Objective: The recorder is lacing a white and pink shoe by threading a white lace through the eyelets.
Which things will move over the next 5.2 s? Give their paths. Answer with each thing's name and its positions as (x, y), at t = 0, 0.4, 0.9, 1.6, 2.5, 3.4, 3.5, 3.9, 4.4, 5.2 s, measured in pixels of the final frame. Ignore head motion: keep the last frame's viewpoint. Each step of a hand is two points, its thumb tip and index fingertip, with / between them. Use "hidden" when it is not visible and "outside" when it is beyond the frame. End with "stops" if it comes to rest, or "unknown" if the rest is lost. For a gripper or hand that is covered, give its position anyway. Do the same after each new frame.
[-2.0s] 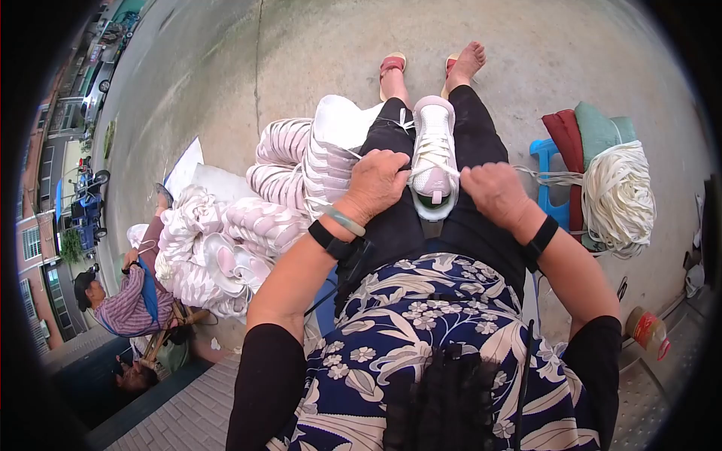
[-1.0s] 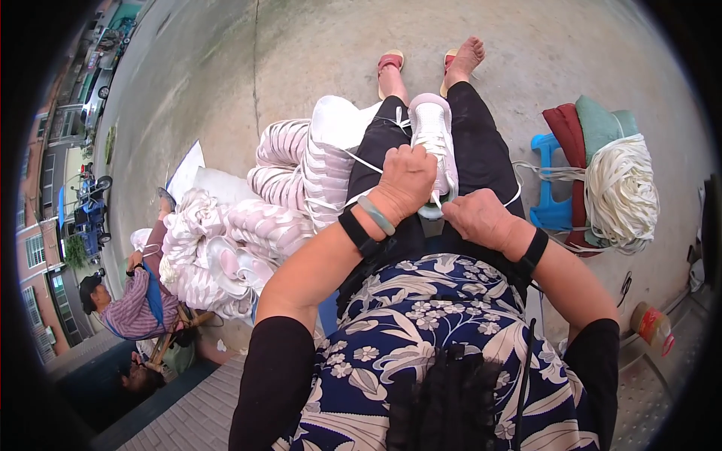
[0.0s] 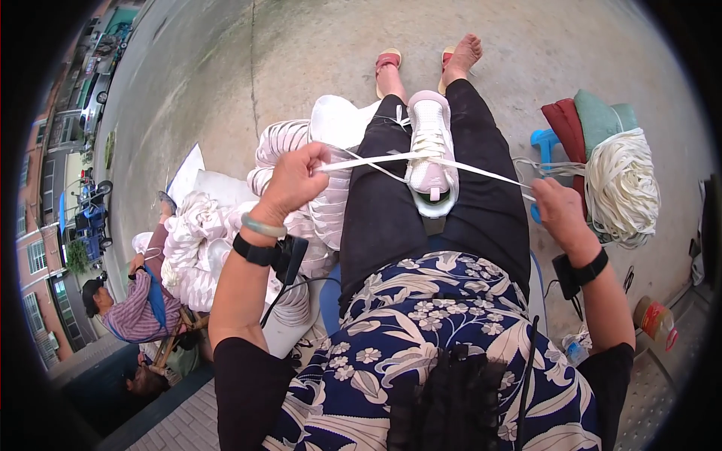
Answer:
white shoelace: (429, 156) (431, 156) (439, 154) (431, 153) (431, 151) (428, 182) (429, 160) (439, 161) (442, 154) (438, 151)
left hand: (321, 175)/(323, 164) (303, 174)/(301, 176) (224, 175)/(224, 177) (409, 181)/(408, 192) (400, 173)/(392, 180) (404, 157)/(417, 132) (416, 151)/(425, 125) (423, 171)/(430, 165) (434, 181)/(436, 173) (456, 199)/(461, 191)
right hand: (536, 194)/(537, 192) (613, 204)/(612, 197) (654, 191)/(655, 182) (461, 178)/(464, 187) (462, 172)/(466, 171) (430, 140)/(401, 137) (433, 149)/(404, 152) (598, 111)/(573, 100) (660, 152)/(647, 139) (633, 154)/(625, 143)

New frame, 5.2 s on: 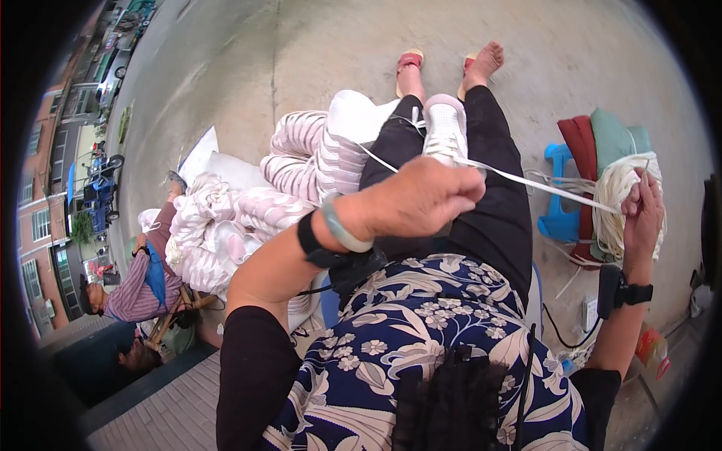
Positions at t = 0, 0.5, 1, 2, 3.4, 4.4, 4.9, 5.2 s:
white shoelace: (453, 157) (434, 161) (420, 169) (445, 148) stops
left hand: (466, 206)/(472, 199) (232, 88)/(240, 82) (137, 126)/(141, 120) (434, 169)/(432, 166) stops
right hand: (644, 180)/(637, 168) (651, 198)/(648, 187) (659, 194)/(656, 188) (476, 173)/(469, 166) (465, 169)/(464, 162) (454, 168)/(456, 162) stops

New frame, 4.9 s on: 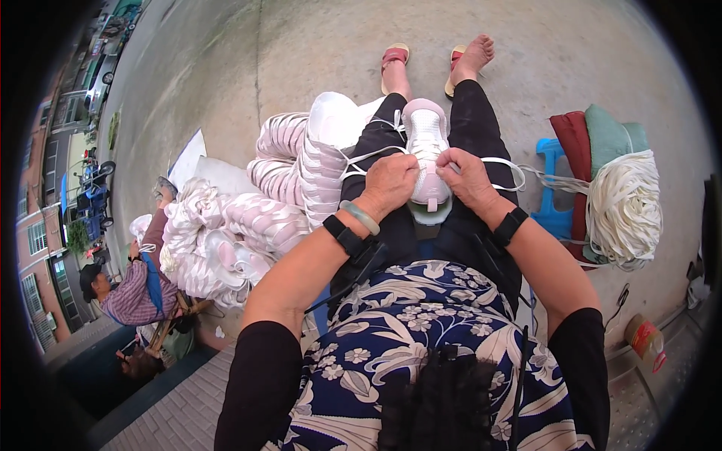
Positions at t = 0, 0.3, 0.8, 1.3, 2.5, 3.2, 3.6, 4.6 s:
left hand: (416, 170)/(412, 169) (415, 172)/(412, 171) (421, 167)/(417, 169) (424, 168)/(423, 169) (400, 171)/(415, 140) (401, 165)/(418, 135) (403, 172)/(409, 157) (406, 173)/(403, 163)
right hand: (439, 171)/(441, 164) (439, 170)/(441, 164) (439, 170)/(441, 164) (440, 165)/(440, 158) (477, 188)/(485, 190) (478, 187)/(485, 189) (546, 202)/(549, 204) (449, 176)/(450, 170)

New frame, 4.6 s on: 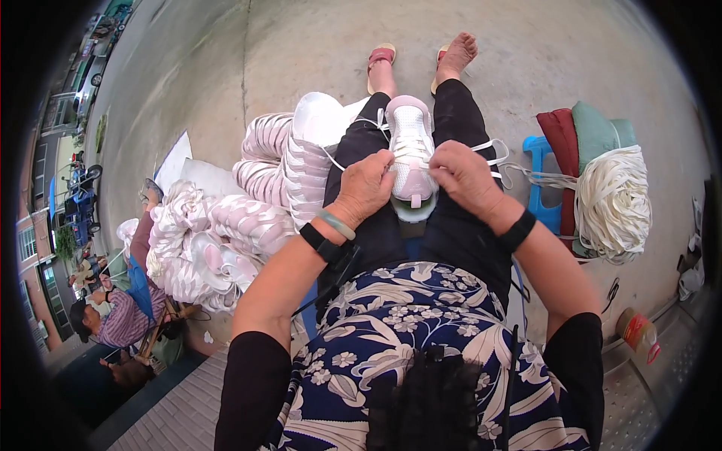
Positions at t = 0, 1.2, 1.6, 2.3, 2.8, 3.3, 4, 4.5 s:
right hand: (436, 173)/(436, 167) (428, 168)/(429, 164) (425, 167)/(429, 162) (428, 168)/(429, 165) (426, 167)/(428, 163) (427, 166)/(432, 163) (421, 166)/(425, 162) (453, 168)/(443, 153)

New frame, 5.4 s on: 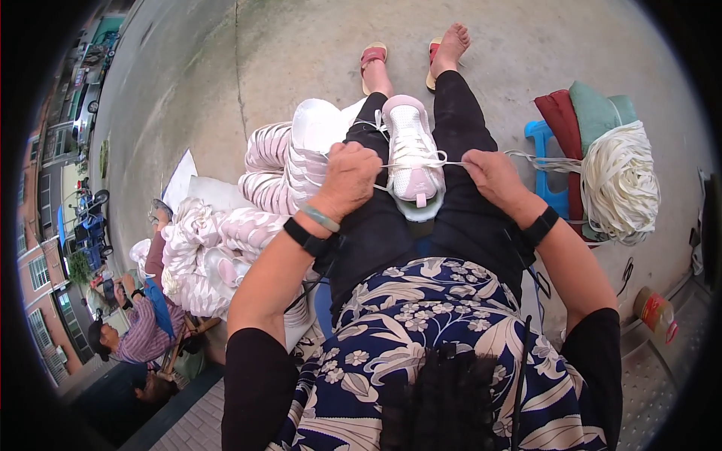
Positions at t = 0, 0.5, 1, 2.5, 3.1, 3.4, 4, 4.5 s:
left hand: (374, 170)/(374, 171) (316, 192)/(311, 190) (376, 176)/(384, 156) (378, 170)/(380, 187) (419, 171)/(424, 169) (419, 173)/(425, 170) (363, 151)/(366, 159) (385, 163)/(385, 166)
right hand: (466, 165)/(466, 161) (473, 176)/(474, 177) (516, 167)/(518, 164) (454, 170)/(457, 185) (441, 162)/(444, 164) (440, 162)/(443, 165) (435, 164)/(441, 164) (442, 163)/(445, 168)

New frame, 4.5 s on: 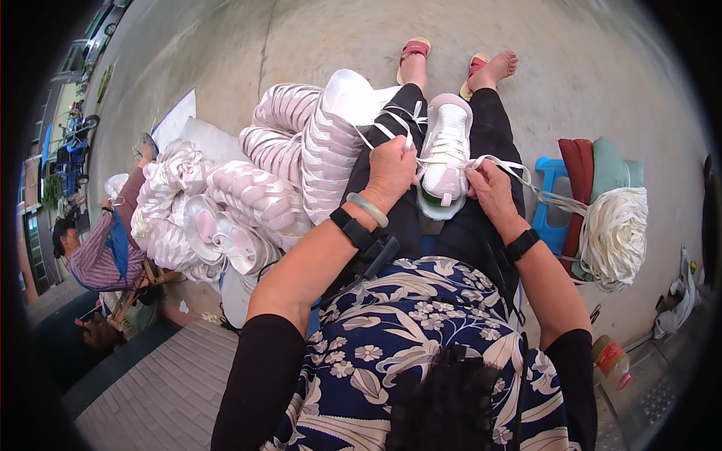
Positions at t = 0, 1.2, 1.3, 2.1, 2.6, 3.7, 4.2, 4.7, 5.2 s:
white and pink shoe: (444, 156) (445, 151) (447, 150) (449, 150) (445, 150) (447, 145) stops
white shoelace: (444, 153) (442, 147) (443, 147) (446, 145) (441, 141) (445, 137) stops
left hand: (417, 153)/(416, 156) (421, 150)/(418, 159) (422, 151)/(419, 159) (433, 176)/(423, 155) (422, 189)/(408, 187) (425, 164)/(421, 147) (427, 165)/(425, 143) (421, 164)/(422, 148) (419, 159)/(424, 140)
right hand: (468, 170)/(469, 176) (450, 184)/(442, 159) (450, 184)/(444, 160) (451, 180)/(446, 156) (453, 178)/(447, 153) (452, 166)/(450, 156) (435, 159)/(438, 153) stops

